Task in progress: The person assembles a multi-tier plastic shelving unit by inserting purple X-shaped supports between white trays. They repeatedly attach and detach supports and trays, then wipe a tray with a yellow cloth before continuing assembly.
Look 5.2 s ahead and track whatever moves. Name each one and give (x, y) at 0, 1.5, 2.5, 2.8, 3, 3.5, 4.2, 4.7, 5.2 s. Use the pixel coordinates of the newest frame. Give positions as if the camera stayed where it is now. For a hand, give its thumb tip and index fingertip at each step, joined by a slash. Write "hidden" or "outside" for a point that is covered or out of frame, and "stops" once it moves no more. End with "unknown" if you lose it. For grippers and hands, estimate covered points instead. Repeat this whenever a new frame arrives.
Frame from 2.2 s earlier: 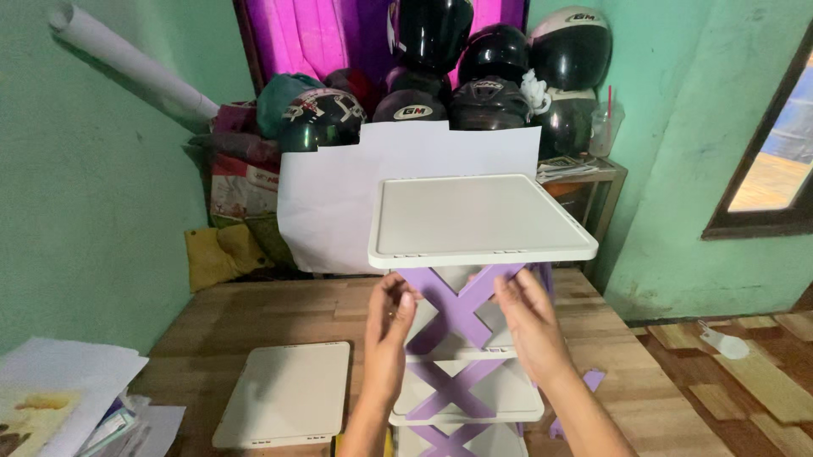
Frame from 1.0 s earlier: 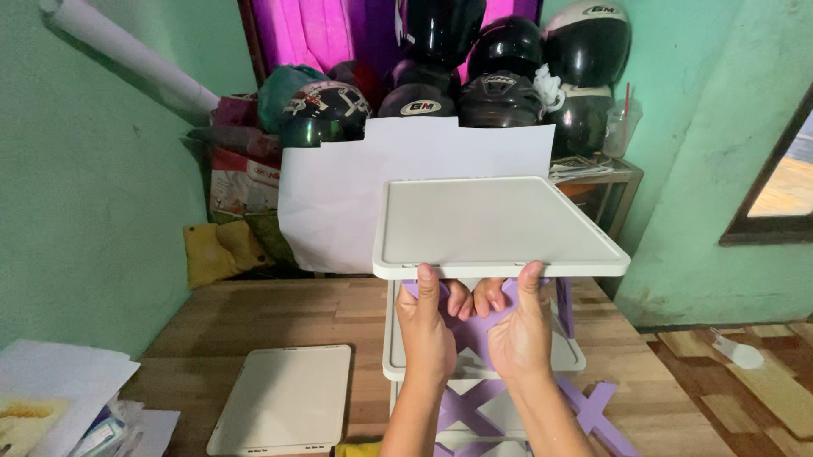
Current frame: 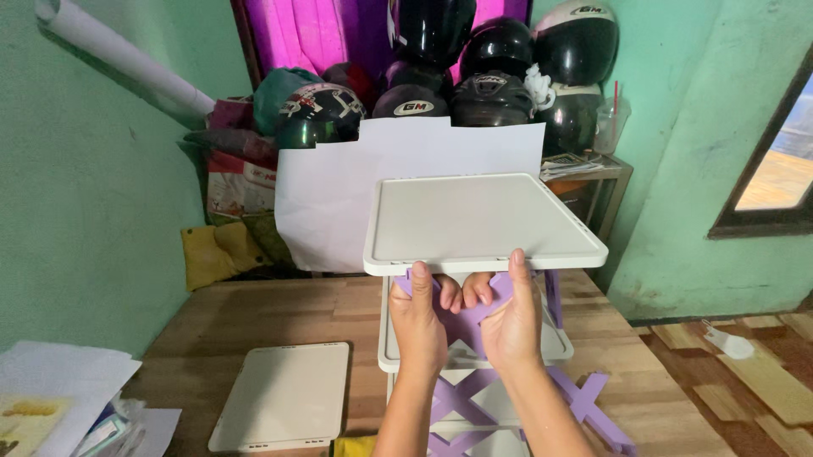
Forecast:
white and purple shelving unit: (471, 371) (474, 350) (476, 350) (474, 355) (471, 352) (471, 356) (469, 356) (471, 357) (475, 365)
left hand: (415, 262)/(436, 284) (417, 342)/(434, 315) (453, 346)/(459, 323) (437, 343)/(442, 320) (447, 330)/(440, 307) (412, 256)/(442, 256) (418, 248)/(445, 261) (421, 247)/(441, 269) (429, 264)/(438, 265)
right hand: (524, 252)/(487, 279) (517, 323)/(540, 305) (513, 316)/(513, 311) (497, 323)/(496, 321) (506, 309)/(501, 302) (541, 250)/(493, 268) (544, 255)/(503, 280) (552, 253)/(502, 292) (598, 268)/(563, 263)

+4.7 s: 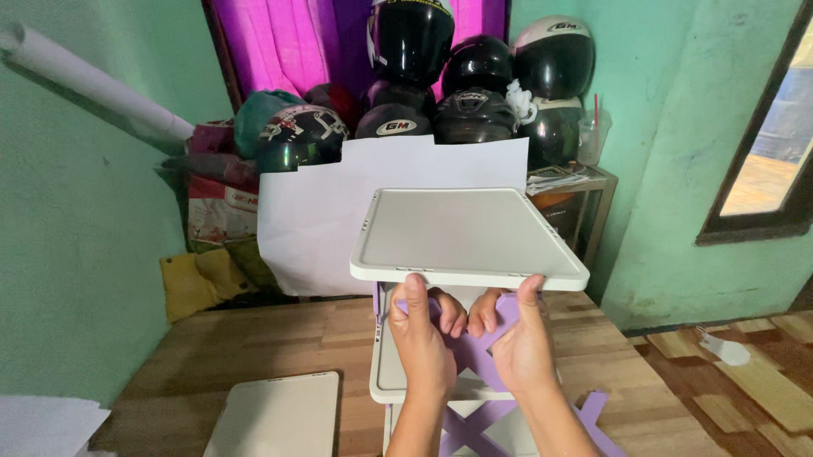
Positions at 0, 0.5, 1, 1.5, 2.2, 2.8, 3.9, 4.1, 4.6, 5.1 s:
white and purple shelving unit: (466, 394) (467, 397) (459, 381) (457, 373) (461, 377) (464, 383) stops
purple X-shaped support: hidden hidden (532, 300) (540, 296) (519, 315) (501, 323) (504, 337) stops
left hand: (408, 276)/(431, 298) (417, 294)/(427, 293) (505, 349)/(425, 321) (447, 340)/(393, 302) (439, 358)/(425, 340) (452, 369)/(458, 358) (445, 279)/(460, 280) stops
right hand: (545, 277)/(496, 319) (592, 287)/(556, 282) (541, 284)/(536, 268) (528, 316)/(546, 289) (535, 334)/(547, 310) (515, 350)/(526, 339) (564, 278)/(524, 286) (567, 278)/(528, 288) (569, 274)/(529, 283) (572, 272)/(528, 285)

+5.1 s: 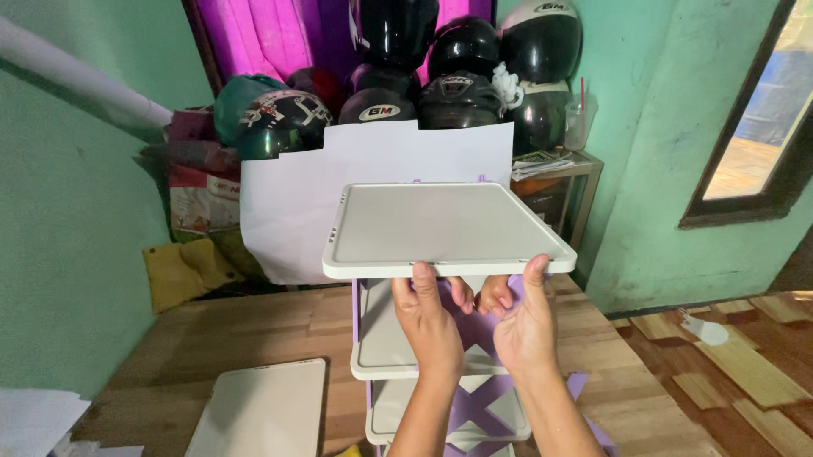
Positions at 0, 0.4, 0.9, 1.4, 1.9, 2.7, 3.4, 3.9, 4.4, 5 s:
white and purple shelving unit: (445, 374) (444, 376) (443, 374) (447, 354) stops
white square tray: (441, 227) (446, 228) (450, 220) (431, 217) (373, 217) (274, 316) (234, 382) (263, 409) stops
left hand: (418, 264)/(436, 270) (417, 267)/(438, 269) (411, 262)/(431, 271) (401, 264)/(413, 281) (303, 306)/(312, 309) (182, 408)/(200, 385) (196, 444)/(204, 441) outside/(237, 450) outside (244, 446)/outside
right hand: (549, 257)/(506, 270) (569, 265)/(517, 259) (566, 260)/(527, 258) (541, 255)/(536, 269) (461, 296)/(469, 279) (283, 425)/(316, 372) (277, 424)/(291, 410) (302, 448)/(323, 431) outside/(332, 439) (337, 448)/(340, 427)

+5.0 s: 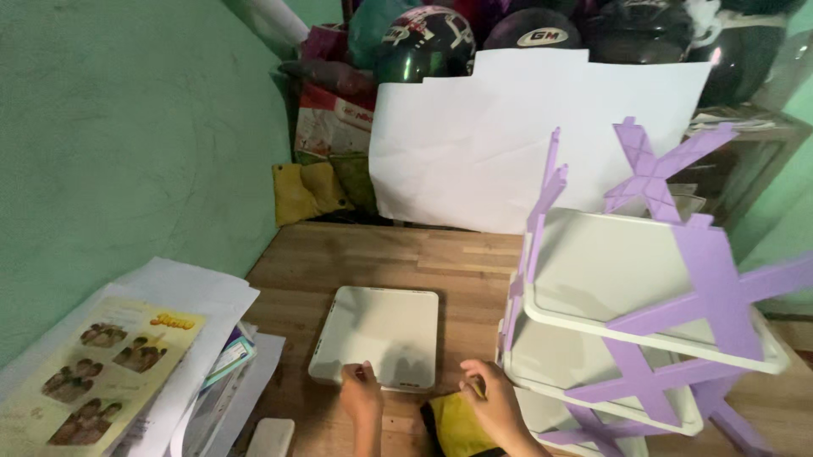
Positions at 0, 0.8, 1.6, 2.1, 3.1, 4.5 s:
white and purple shelving unit: (629, 324) (629, 324) (621, 329) (616, 327) (616, 320) (616, 310)
purple X-shaped support: (720, 297) (720, 297) (693, 284) (692, 278) outside (714, 387)
left hand: (368, 361)/(363, 369) (619, 337)/(570, 290) (660, 322)/(628, 296) (660, 310)/(626, 288) (772, 348)/(758, 314) (698, 427)/(672, 400)
right hand: (462, 385)/(465, 367) (764, 353)/(779, 327) (707, 336)/(745, 321) (705, 324)/(748, 315) outside (740, 427)/(760, 422)

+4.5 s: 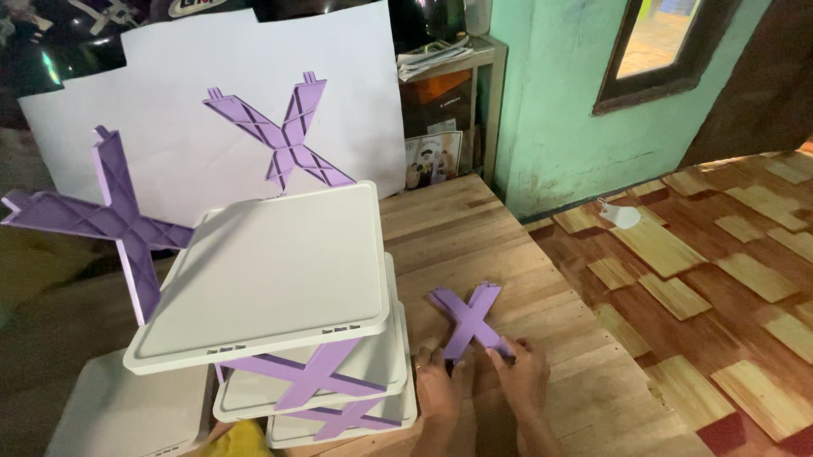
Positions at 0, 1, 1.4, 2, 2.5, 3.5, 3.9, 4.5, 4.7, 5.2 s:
white and purple shelving unit: (280, 311) (280, 311) (280, 311) (283, 340) (279, 324) (291, 328) (298, 321) (298, 311) (295, 309) (302, 309)
yellow cloth with black trim: (238, 442) (238, 442) (238, 442) (238, 442) outside (148, 427) (123, 349) (315, 297) (310, 299) (290, 336)
left hand: (462, 365)/(440, 348) (445, 395)/(437, 367) (166, 408)/(136, 394) (190, 405)/(179, 395) outside/(235, 442) outside/(120, 431) (83, 433)/(55, 360) (318, 348)/(329, 302) (305, 350)/(327, 303) (264, 393)/(305, 344)
right hand: (490, 350)/(506, 338) (455, 325)/(460, 308) (371, 390)/(372, 359) (300, 435)/(299, 396) (302, 442)/(308, 401) (244, 402)/(267, 395) (284, 384)/(280, 370) (385, 265)/(368, 263) (385, 265)/(374, 264) (387, 265)/(381, 268)

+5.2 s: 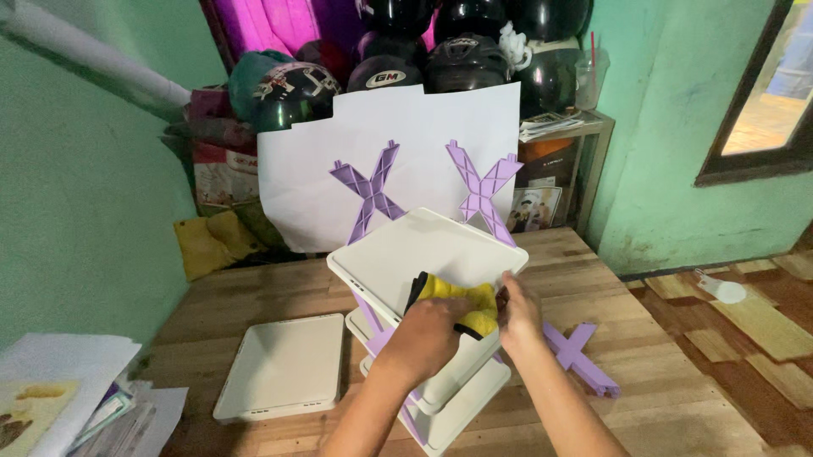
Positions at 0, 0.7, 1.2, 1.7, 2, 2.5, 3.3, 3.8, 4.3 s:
white and purple shelving unit: (428, 308) (430, 312) (428, 311) (425, 313) (429, 311) (429, 312) (426, 320) (417, 321) (425, 318)
yellow cloth with black trim: (453, 305) (388, 277) (465, 289) (430, 318) (463, 296) (413, 331) (336, 356) (333, 400) (349, 425)
left hand: (445, 331)/(472, 306) (384, 295)/(388, 269) (477, 311)/(488, 283) (432, 348)/(459, 322) (473, 319)/(494, 298) (402, 359)/(440, 333) (304, 348)/(330, 335) (333, 414)/(322, 394) (378, 439)/(366, 402)
right hand: (508, 278)/(502, 281) (504, 277)/(484, 281) (505, 283)/(493, 285) (503, 280)/(489, 284) (509, 287)/(495, 283) (507, 280)/(493, 287) (498, 294)/(481, 291) (395, 350)/(408, 347) (407, 345)/(404, 340)

